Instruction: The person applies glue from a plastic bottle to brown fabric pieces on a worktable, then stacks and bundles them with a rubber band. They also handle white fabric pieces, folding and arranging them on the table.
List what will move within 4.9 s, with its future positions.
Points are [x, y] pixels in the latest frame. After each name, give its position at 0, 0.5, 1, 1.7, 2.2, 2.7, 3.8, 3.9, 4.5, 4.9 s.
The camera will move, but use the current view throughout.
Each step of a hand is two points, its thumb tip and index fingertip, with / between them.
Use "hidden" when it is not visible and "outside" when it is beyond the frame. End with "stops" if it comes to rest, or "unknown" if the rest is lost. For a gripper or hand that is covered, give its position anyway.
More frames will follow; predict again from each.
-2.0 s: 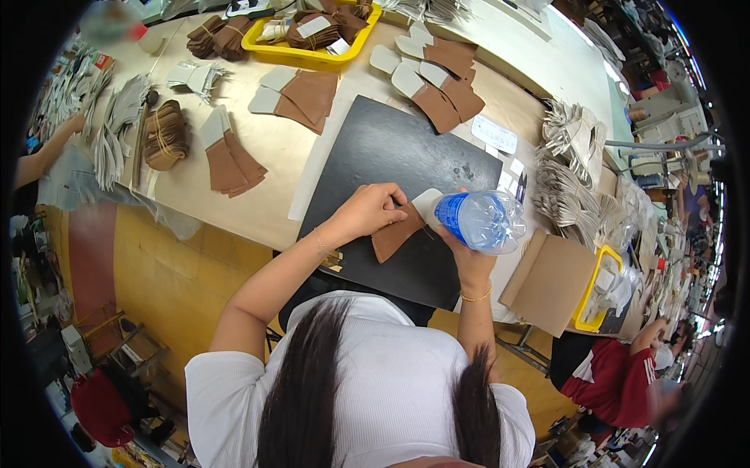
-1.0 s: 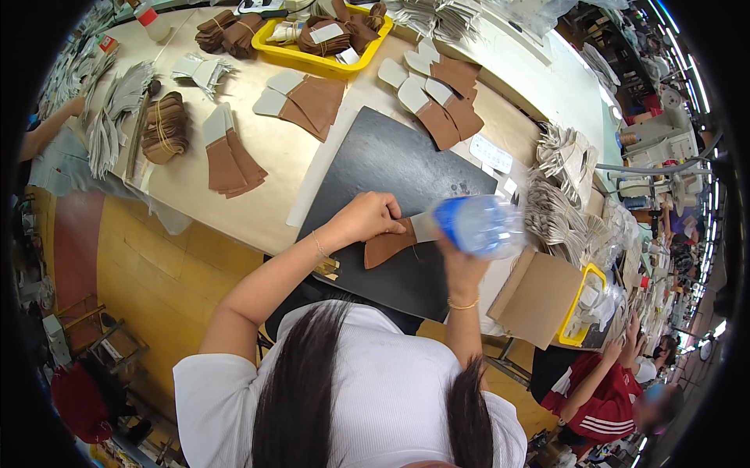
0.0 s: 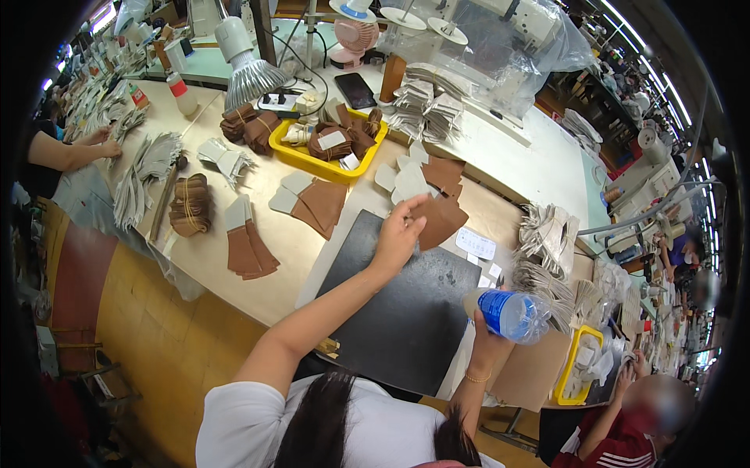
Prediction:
plastic glue bottle with blue label: [506, 314] [508, 313] [480, 294] [478, 295] [489, 298] [482, 310] [452, 310] [416, 320] [494, 317] [511, 321]
brown fabric piece with white tip: [240, 242] [240, 242] [252, 241] [242, 243] [343, 286] [385, 324] [380, 327] [371, 335] [382, 321] [420, 237]
left hand: [426, 220]/[426, 197] [345, 231]/[341, 218] [243, 240]/[232, 238] [239, 239]/[239, 233] [346, 281]/[349, 272] [385, 318]/[387, 304] [385, 317]/[383, 307] [384, 317]/[382, 306] [383, 314]/[384, 304] [413, 250]/[421, 226]
right hand: [473, 311]/[509, 293] [478, 313]/[512, 296] [443, 302]/[480, 274] [446, 305]/[480, 277] [457, 306]/[490, 279] [443, 319]/[478, 291] [413, 315]/[440, 286] [402, 317]/[427, 287] [454, 317]/[495, 295] [477, 318]/[521, 298]

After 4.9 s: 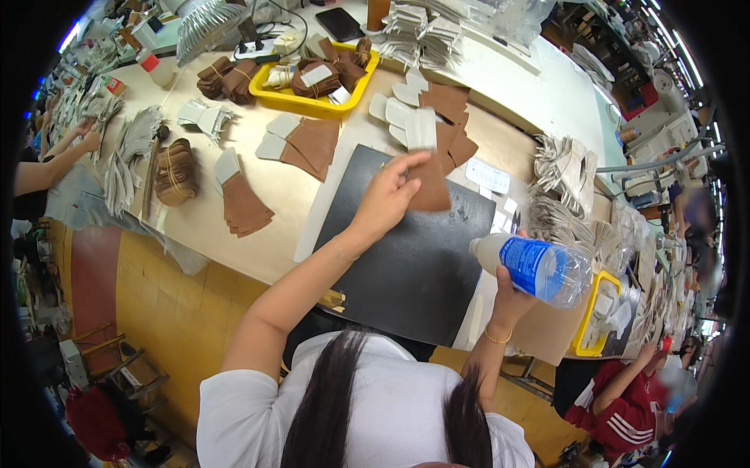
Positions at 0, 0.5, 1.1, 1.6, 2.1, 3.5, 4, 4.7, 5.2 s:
plastic glue bottle with blue label: [533, 267] [541, 269] [509, 252] [507, 251] [503, 245] [489, 232] [438, 239] [535, 246] [525, 243]
brown fabric piece with white tip: [427, 171] [431, 106] [431, 106] [431, 106] [431, 106] [431, 106] [431, 106] hidden hidden
brown fabric piece with white tip: [239, 194] [239, 194] [245, 192] [240, 191] [380, 253] [398, 263] [385, 271] [434, 125] [428, 110]
left hand: [419, 185]/[427, 159] [438, 175]/[439, 162] [242, 184]/[230, 186] [237, 182]/[237, 179] [387, 242]/[386, 227] [398, 255]/[396, 242] [397, 255]/[393, 244] [440, 155]/[425, 131] [286, 174]/[277, 170]
right hand: [496, 262]/[543, 241] [512, 269]/[553, 249] [467, 265]/[515, 225] [467, 264]/[506, 227] [465, 256]/[502, 222] [442, 248]/[471, 222] [415, 248]/[440, 221] [501, 242]/[535, 224] [493, 243]/[519, 222]

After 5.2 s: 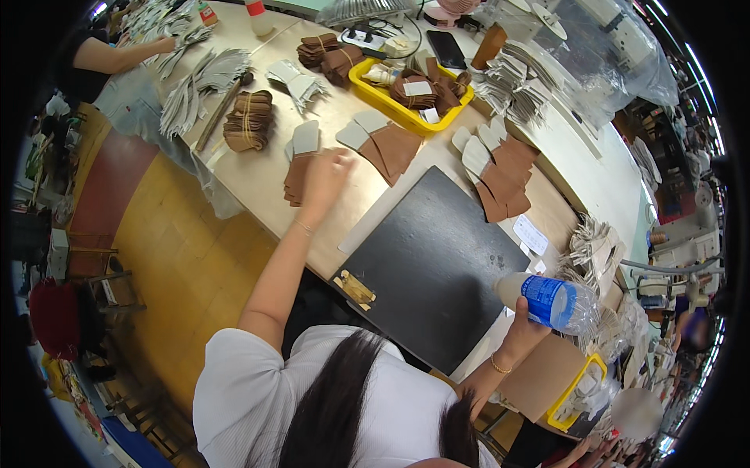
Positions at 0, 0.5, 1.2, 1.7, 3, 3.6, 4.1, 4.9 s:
plastic glue bottle with blue label: [547, 301] [542, 301] [540, 297] [549, 306] [499, 285] [523, 273] [550, 308] [536, 291]
brown fabric piece with white tip: [302, 161] [308, 168] [302, 167] [432, 286] [424, 286] [427, 286] [519, 160] [510, 157]
left hand: [357, 165]/[348, 158] [309, 165]/[292, 163] [298, 159]/[295, 151] [437, 277]/[439, 261] [428, 283]/[427, 265] [428, 283]/[428, 273] [515, 172]/[517, 146] [304, 159]/[289, 154]
right hand: [521, 292]/[547, 281] [509, 296]/[550, 285] [505, 294]/[547, 280] [514, 300]/[550, 282] [459, 285]/[492, 264] [490, 273]/[517, 266] [522, 298]/[554, 295] [504, 286]/[542, 272]

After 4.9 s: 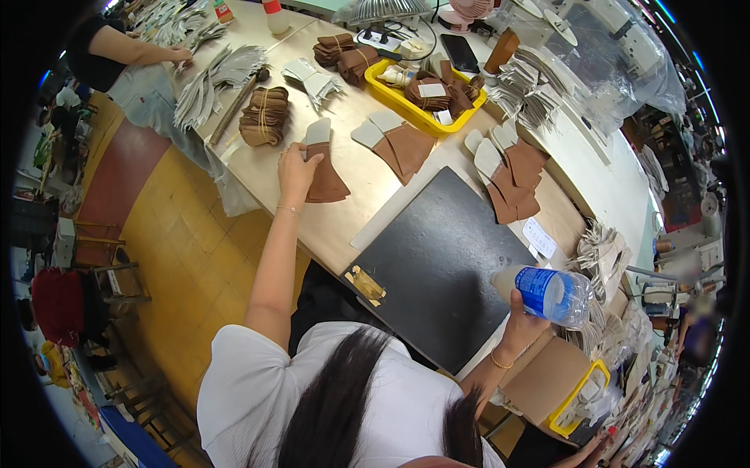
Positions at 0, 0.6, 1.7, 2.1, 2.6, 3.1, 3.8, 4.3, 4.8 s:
plastic glue bottle with blue label: [544, 292] [543, 311] [500, 287] [504, 277] [504, 272] [559, 300] [562, 310] [546, 292] [542, 291]
brown fabric piece with white tip: [321, 165] [329, 170] [433, 283] [432, 282] [432, 282] [469, 277] [506, 172] stops
left hand: [318, 155]/[304, 150] [329, 152]/[331, 142] [444, 275]/[444, 265] [443, 274]/[442, 263] [443, 275]/[440, 264] [473, 263]/[490, 251] [411, 181]/[406, 174] [325, 164]/[308, 155] [320, 160]/[315, 151]
right hand: [513, 287]/[550, 275] [510, 301]/[547, 289] [467, 286]/[498, 272] [469, 274]/[494, 268] [472, 274]/[495, 266] [531, 289]/[556, 288] [534, 303]/[561, 300] [517, 288]/[549, 278] [515, 287]/[543, 274]

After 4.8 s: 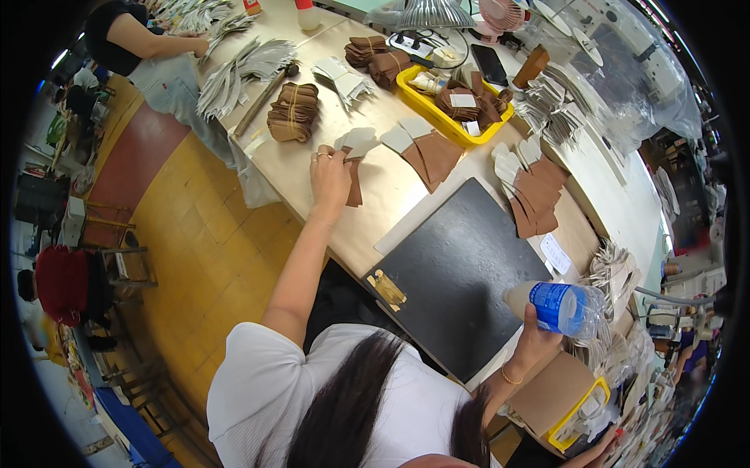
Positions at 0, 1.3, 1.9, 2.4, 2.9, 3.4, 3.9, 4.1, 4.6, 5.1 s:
plastic glue bottle with blue label: [557, 307] [541, 296] [515, 291] [505, 288] [566, 325] [564, 325] [553, 303] [555, 307] [566, 316] [509, 302]
brown fabric piece with white tip: [352, 158] [460, 295] [450, 297] [444, 299] [541, 215] [542, 186] stops
brown fabric piece with white tip: hidden [346, 165] [346, 165] [346, 165] [346, 165] [346, 165] [350, 162] [350, 160] [460, 287] [457, 290]
left hand: [347, 162]/[342, 152] [464, 286]/[462, 273] [465, 287]/[460, 272] [461, 288]/[457, 274] [532, 232]/[542, 207] [469, 212]/[469, 206] [348, 158]/[339, 150] [347, 157]/[340, 152] [462, 278]/[461, 267] [460, 284]/[461, 271]
right hand: [532, 301]/[558, 289] [505, 295]/[527, 285] [486, 289]/[514, 276] [484, 286]/[517, 269] [540, 313]/[565, 313] [540, 315]/[561, 314] [520, 296]/[560, 286] [523, 300]/[560, 289] [534, 304]/[569, 296] [486, 298]/[517, 281]

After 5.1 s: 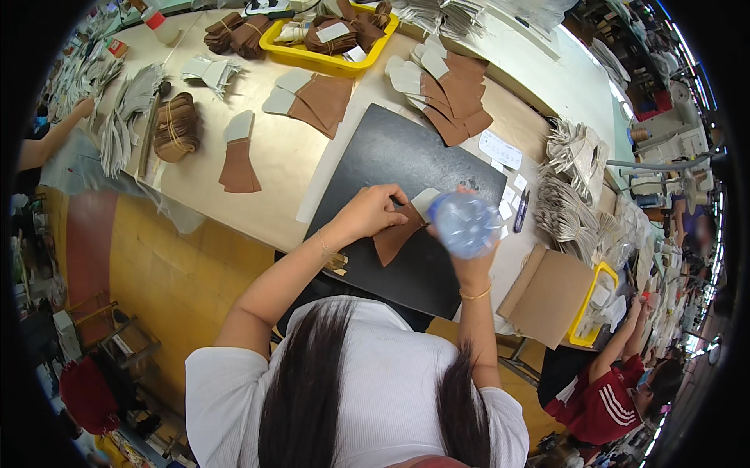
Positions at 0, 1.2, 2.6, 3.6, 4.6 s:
plastic glue bottle with blue label: [462, 222] [495, 176] [523, 209] [525, 217] [444, 210]
brown fabric piece with white tip: [401, 228] [405, 229] [453, 86] stops
brown fabric piece with white tip: [239, 154] [239, 154] [243, 154] [339, 188] [382, 236]
left hand: [404, 220]/[400, 206] [405, 223]/[397, 207] [244, 148]/[233, 146] [343, 182]/[348, 172] [398, 216]/[386, 202]
right hand: [435, 226]/[462, 196] [462, 186]/[485, 177] [488, 214]/[524, 186] [491, 220]/[525, 192] [416, 223]/[443, 198]

